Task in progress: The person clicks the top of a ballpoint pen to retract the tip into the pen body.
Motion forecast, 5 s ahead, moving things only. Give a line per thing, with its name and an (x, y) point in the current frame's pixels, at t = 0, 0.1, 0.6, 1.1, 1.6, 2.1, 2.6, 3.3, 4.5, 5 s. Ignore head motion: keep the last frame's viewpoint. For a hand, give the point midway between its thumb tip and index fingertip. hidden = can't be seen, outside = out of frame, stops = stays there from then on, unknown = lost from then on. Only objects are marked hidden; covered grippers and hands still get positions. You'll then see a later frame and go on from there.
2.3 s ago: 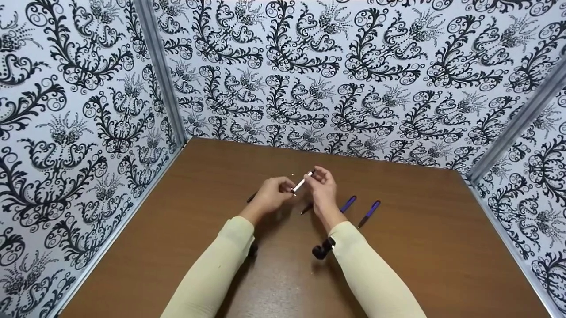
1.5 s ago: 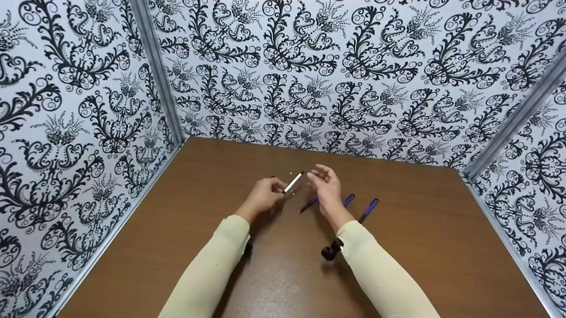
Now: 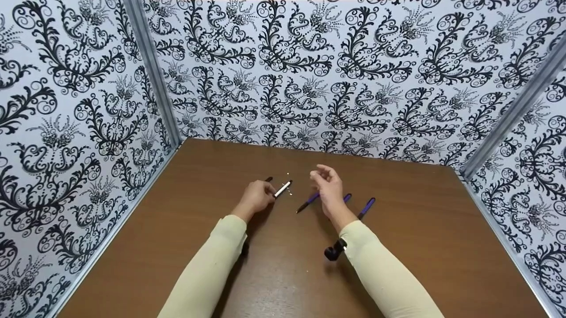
left hand: (276, 199) (276, 199) (274, 200) (276, 201) (277, 200) (287, 196) (299, 200) (308, 203) stops
right hand: (315, 172) (315, 172) (316, 172) (318, 172) (318, 172) (323, 173) (330, 173) stops

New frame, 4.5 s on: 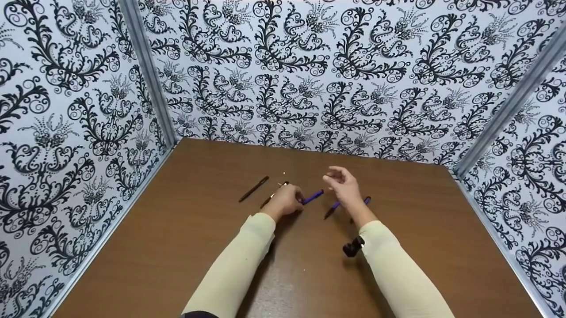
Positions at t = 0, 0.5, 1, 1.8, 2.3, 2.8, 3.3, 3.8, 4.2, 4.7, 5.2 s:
blue ballpoint pen: (308, 200) (308, 199) (308, 191) (314, 187) stops
left hand: (305, 206) (305, 204) (305, 198) (311, 195) stops

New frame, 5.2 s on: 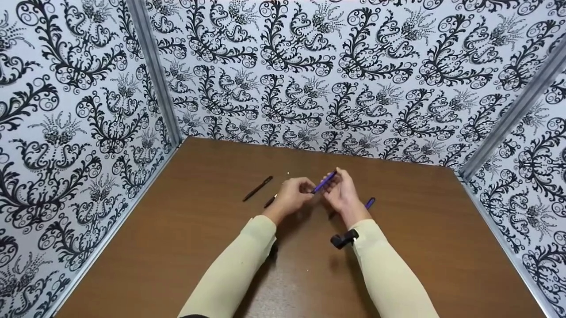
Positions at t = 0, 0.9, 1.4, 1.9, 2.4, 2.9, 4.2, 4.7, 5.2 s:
blue ballpoint pen: (320, 186) (316, 186) (314, 187) (312, 188) (310, 190) (308, 195) (307, 199) stops
left hand: (316, 195) (313, 194) (311, 195) (309, 196) (307, 198) (304, 203) (301, 205) (310, 199) (327, 205)
right hand: (335, 174) (333, 174) (332, 178) (336, 183) (337, 186) (337, 186) (339, 186) (347, 184) (359, 184)

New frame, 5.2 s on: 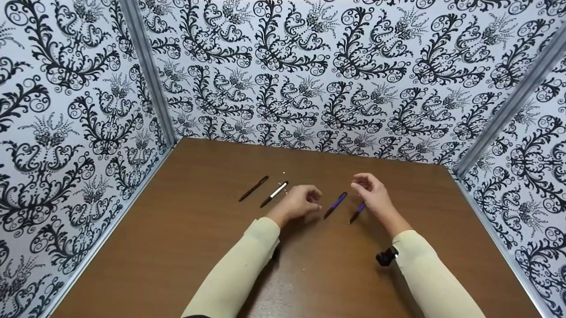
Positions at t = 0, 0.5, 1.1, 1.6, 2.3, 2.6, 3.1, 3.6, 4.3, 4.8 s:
blue ballpoint pen: (335, 205) (335, 205) (336, 205) (337, 206) (335, 203) (336, 196) (347, 194) stops
left hand: (322, 204) (333, 208) (336, 211) (335, 213) (330, 208) (331, 204) (340, 204) stops

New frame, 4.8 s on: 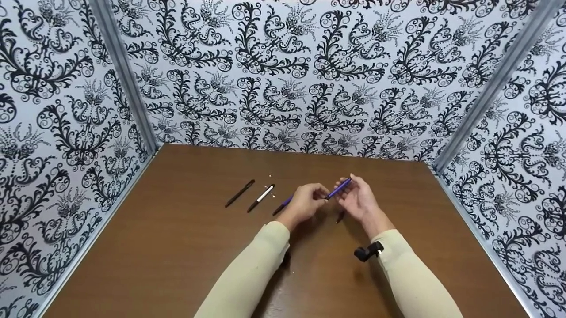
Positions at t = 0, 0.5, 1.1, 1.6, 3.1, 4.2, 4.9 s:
blue ballpoint pen: (335, 192) (334, 192) (333, 191) (325, 195) (324, 198) hidden (316, 209)
left hand: (329, 201) (328, 200) (326, 201) (319, 205) (323, 208) (348, 213) (348, 215)
right hand: (348, 179) (347, 180) (346, 178) (353, 178) (368, 182) (378, 186) (379, 189)

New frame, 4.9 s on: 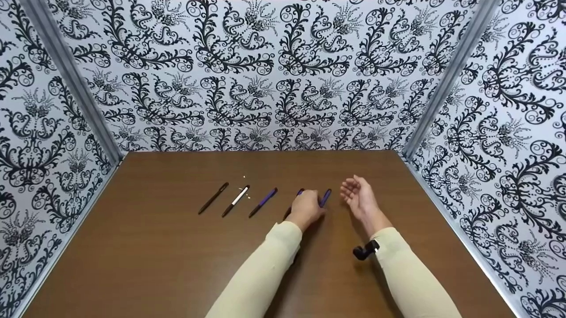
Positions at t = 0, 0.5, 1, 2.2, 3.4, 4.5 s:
blue ballpoint pen: (323, 202) (324, 203) (325, 196) (338, 192) stops
left hand: (325, 209) (324, 210) (324, 204) (335, 202) stops

